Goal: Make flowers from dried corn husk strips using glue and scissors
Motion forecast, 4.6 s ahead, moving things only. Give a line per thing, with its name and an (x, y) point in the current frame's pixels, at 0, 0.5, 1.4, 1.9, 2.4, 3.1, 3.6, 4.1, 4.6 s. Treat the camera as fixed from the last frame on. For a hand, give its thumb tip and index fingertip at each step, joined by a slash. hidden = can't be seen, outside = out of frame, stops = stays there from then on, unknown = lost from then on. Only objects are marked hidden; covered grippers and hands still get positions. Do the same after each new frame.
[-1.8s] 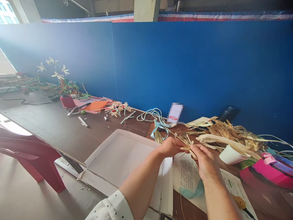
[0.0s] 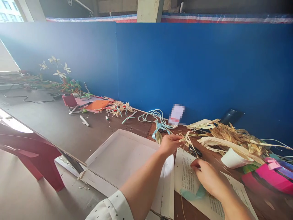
corn husk flower: (186, 139) (185, 139) (188, 141) (189, 142) (190, 143) (189, 144) (191, 145) (191, 145) (188, 141)
yellow hot glue gun: (243, 208) (243, 208) (243, 208) (243, 208) (243, 208) (243, 208) (243, 208) (216, 187) (237, 176)
light blue ribbon scrap: (194, 195) (194, 195) (194, 195) (194, 195) (194, 195) (194, 195) (194, 195) (194, 195) (207, 166)
left hand: (187, 140)/(185, 141) (187, 141)/(185, 141) (188, 141)/(186, 141) (188, 144)/(188, 142) (188, 145)/(189, 144) (191, 146)/(188, 146) (190, 146)/(189, 146) (189, 145)/(188, 145) (191, 143)/(187, 145)
right hand: (194, 165)/(192, 168) (191, 168)/(190, 166) (197, 140)/(197, 141) (195, 141)/(196, 141) unknown

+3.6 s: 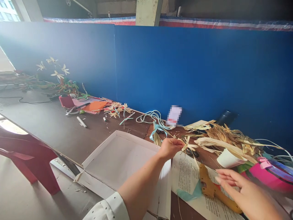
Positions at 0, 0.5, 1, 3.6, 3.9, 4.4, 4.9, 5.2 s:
corn husk flower: (188, 145) (188, 145) (185, 142) (197, 156) (187, 143) (186, 144) (186, 143) (184, 141)
yellow hot glue gun: (212, 189) (212, 187) (232, 175) hidden (203, 142) stops
light blue ribbon scrap: (191, 195) (191, 195) (203, 166) (225, 187) stops
left hand: (187, 147)/(186, 147) (186, 146)/(186, 146) (188, 144)/(184, 146) (199, 159)/(195, 160) (190, 144)/(185, 147) (186, 146)/(185, 147) (190, 146)/(186, 147) (186, 141)/(183, 144)
right hand: (220, 178)/(218, 173) (227, 199)/(214, 184) (228, 182)/(228, 184) unknown

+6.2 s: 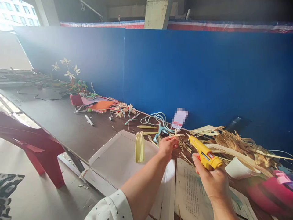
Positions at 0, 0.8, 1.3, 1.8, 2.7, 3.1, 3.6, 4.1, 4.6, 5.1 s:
yellow hot glue gun: (205, 152) (195, 155) (197, 155) (199, 156) (202, 159) stops

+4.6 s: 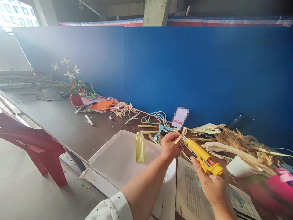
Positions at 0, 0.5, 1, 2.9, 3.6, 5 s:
corn husk flower: (182, 135) (182, 135) (182, 135) (187, 139) (189, 143) (190, 143)
yellow hot glue gun: (204, 158) (204, 158) (205, 158) (232, 200) stops
left hand: (183, 137)/(182, 137) (183, 137)/(182, 137) (184, 136)/(182, 137) (187, 141)/(186, 141) (189, 144)/(189, 146) (189, 144)/(190, 145)
right hand: (195, 162)/(195, 159) (195, 162)/(194, 159) (194, 161)/(195, 159) (225, 161)/(223, 158) (195, 141)/(193, 142) (194, 142)/(193, 143)

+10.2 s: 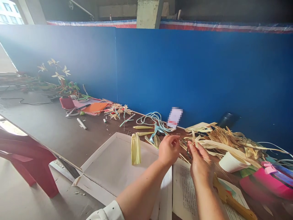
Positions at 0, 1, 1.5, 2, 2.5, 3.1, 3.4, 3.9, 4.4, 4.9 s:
corn husk flower: (193, 139) (179, 141) (179, 141) (181, 141) (181, 141) (181, 141) (182, 142) (182, 141) (186, 140) (185, 140)
left hand: (178, 141)/(179, 137) (180, 136)/(176, 141) (179, 135)/(176, 139) (177, 135)/(175, 141) (181, 137)/(177, 142) (181, 136)/(178, 142) (181, 137)/(178, 143) (177, 134)/(176, 137) (186, 140)/(189, 152) (190, 145)/(189, 151)
right hand: (191, 145)/(193, 141) (176, 147)/(176, 145) (179, 146)/(178, 144) unknown

